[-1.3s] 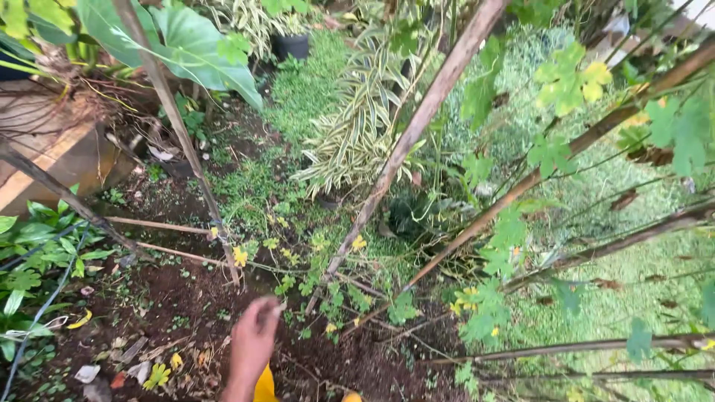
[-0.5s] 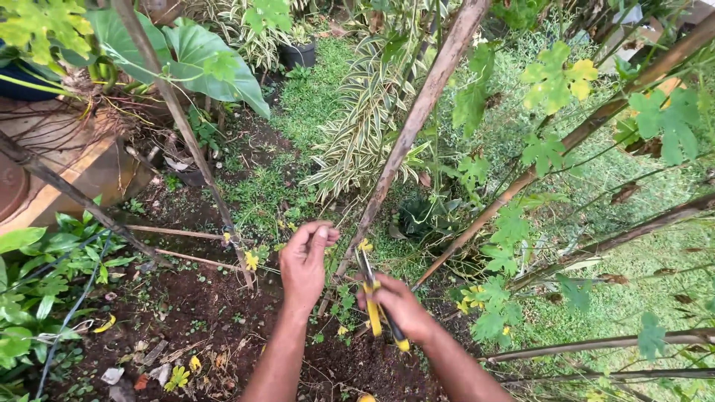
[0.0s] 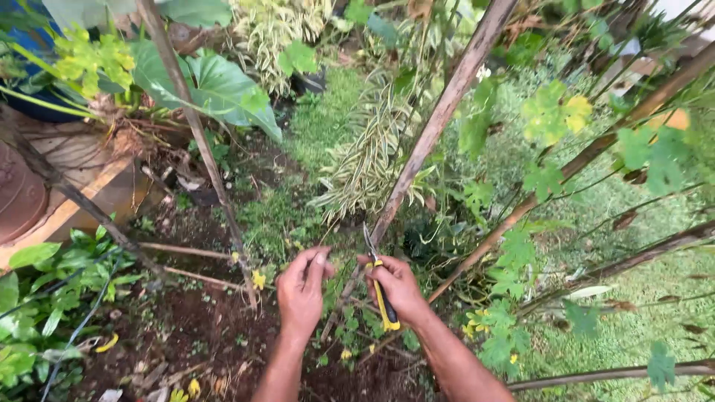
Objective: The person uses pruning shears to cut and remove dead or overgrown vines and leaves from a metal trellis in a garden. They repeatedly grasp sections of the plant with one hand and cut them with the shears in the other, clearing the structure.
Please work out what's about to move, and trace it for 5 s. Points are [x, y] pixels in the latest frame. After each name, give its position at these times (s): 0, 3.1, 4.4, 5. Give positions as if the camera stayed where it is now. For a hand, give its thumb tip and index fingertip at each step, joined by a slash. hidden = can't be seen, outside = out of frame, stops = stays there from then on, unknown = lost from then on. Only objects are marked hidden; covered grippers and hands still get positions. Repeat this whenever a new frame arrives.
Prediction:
yellow and black pruning shears: [377, 274] [449, 349] [632, 152] [525, 160]
left hand: [321, 257]/[328, 250] [549, 89]/[584, 57] [553, 144]/[548, 136] [505, 159]/[502, 152]
right hand: [372, 272]/[360, 261] [451, 352]/[447, 333] [619, 159]/[600, 125] [537, 165]/[504, 149]

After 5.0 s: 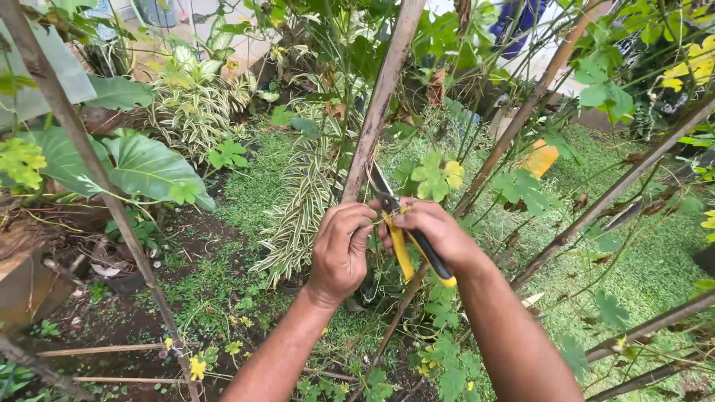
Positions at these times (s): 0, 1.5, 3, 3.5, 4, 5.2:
yellow and black pruning shears: [395, 218] hidden hidden hidden hidden [494, 310]
left hand: [372, 222]/[366, 217] [457, 113]/[445, 74] [374, 211]/[392, 185] [505, 340]/[505, 310] [499, 282]/[503, 276] [464, 321]/[473, 314]

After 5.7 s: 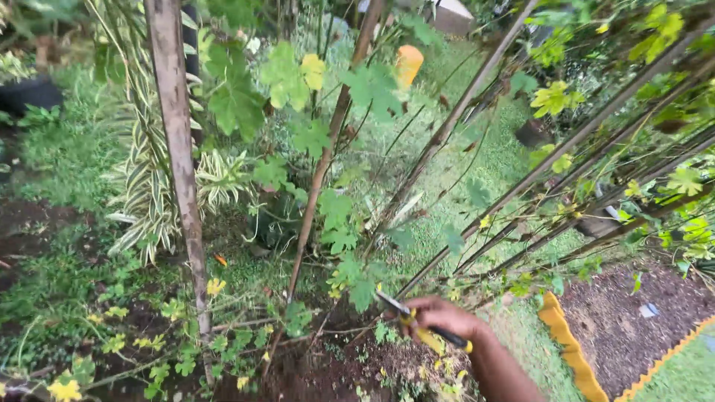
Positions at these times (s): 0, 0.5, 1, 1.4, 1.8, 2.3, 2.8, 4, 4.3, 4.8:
yellow and black pruning shears: [413, 319] outside outside outside outside outside outside [422, 294] [438, 311] [444, 311]
thin pale vine piece with a dry leaf: hidden hidden hidden hidden hidden hidden [451, 263] [473, 278] [450, 341] hidden
right hand: [416, 328]/[394, 319] outside outside outside outside outside outside [428, 311]/[406, 287] [442, 326]/[425, 292] [447, 331]/[433, 296]

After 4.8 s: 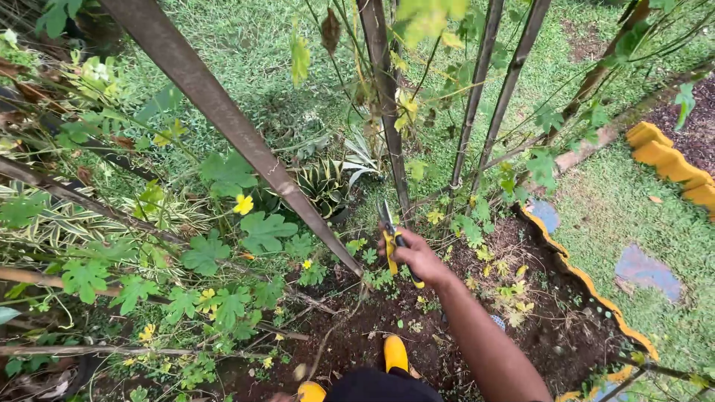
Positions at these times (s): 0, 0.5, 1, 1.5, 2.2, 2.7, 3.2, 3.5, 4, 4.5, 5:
yellow and black pruning shears: [392, 238] [412, 301] [444, 375] [449, 378] [428, 366] [431, 369] [431, 372] [430, 373] [430, 374] [427, 370] [427, 364]
yellowed withered vine stem: hidden hidden hidden [363, 153] [362, 176] [358, 182] [367, 178] [349, 166] [348, 167] stops
right hand: [396, 259]/[380, 226] [409, 312]/[402, 298] [439, 384]/[431, 376] [445, 387]/[438, 377] [426, 375]/[425, 358] [425, 380]/[427, 358] [427, 382]/[424, 364] [425, 385]/[427, 365] [424, 383]/[419, 371] [421, 378]/[417, 367] [421, 375]/[418, 364]

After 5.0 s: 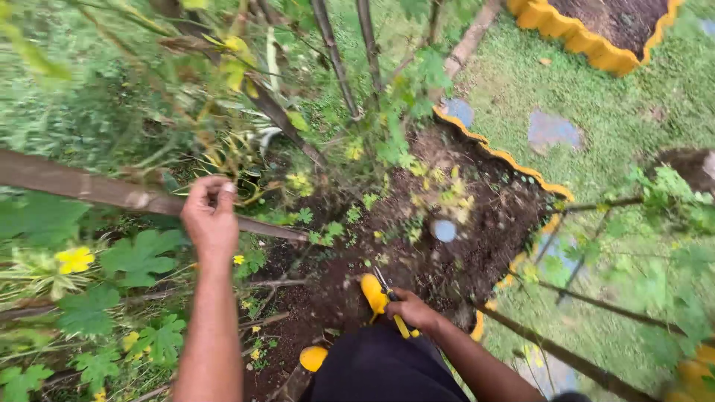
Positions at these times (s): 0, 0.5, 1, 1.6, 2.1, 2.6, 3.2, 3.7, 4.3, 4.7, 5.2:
yellow and black pruning shears: [392, 299] [393, 299] [386, 292] [379, 277] [355, 268] [324, 263] [267, 226] [290, 225] [271, 210] [198, 101] [216, 209]
yellowed withered vine stem: [209, 151] [227, 149] [216, 137] [212, 139] [213, 144] [208, 167] [202, 172] [222, 198] [216, 185] [235, 199] [192, 191]
left hand: [234, 186]/[230, 184] [243, 179]/[227, 166] [238, 168]/[233, 165] [238, 175]/[234, 175] [246, 173]/[232, 163] [205, 193]/[205, 194] [204, 201]/[203, 206] [250, 247]/[251, 249] [257, 275]/[257, 277] [265, 277]/[268, 282] [275, 285]/[273, 282]
right hand: [389, 312]/[384, 303] [389, 309]/[386, 309] [383, 298]/[382, 293] [377, 287]/[375, 281] [354, 279]/[347, 267] [327, 278]/[309, 249] [269, 241]/[246, 228] [291, 240]/[269, 217] [278, 227]/[250, 191] [214, 154]/[161, 59] [227, 234]/[183, 199]

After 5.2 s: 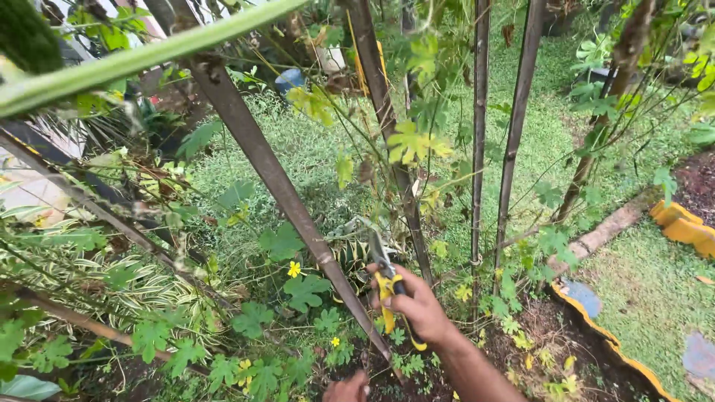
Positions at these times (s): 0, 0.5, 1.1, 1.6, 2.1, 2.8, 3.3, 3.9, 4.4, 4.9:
yellow and black pruning shears: [389, 285] [399, 298] [403, 306] [379, 282] [361, 292] [393, 255] [380, 249] [413, 256] [480, 297] [452, 294]
yellowed withered vine stem: [361, 268] [344, 235] [336, 231] [329, 241] [331, 244] [334, 254] [343, 287] hidden hidden hidden
left hand: [361, 384]/[361, 381] [353, 250]/[357, 249] [341, 243]/[345, 241] [315, 273]/[323, 277] [314, 278]/[324, 283] [329, 282]/[331, 288] [330, 312]/[331, 318] [286, 304]/[292, 288] [369, 49]/[358, 53] [365, 71]/[362, 74]
right hand: [389, 305]/[370, 270] [402, 321]/[380, 283] [401, 331]/[383, 280] [385, 306]/[365, 268] [366, 309]/[342, 285] [390, 272]/[386, 223] [387, 267]/[379, 225] [415, 277]/[408, 236] [478, 317]/[476, 269] [451, 313]/[445, 270]

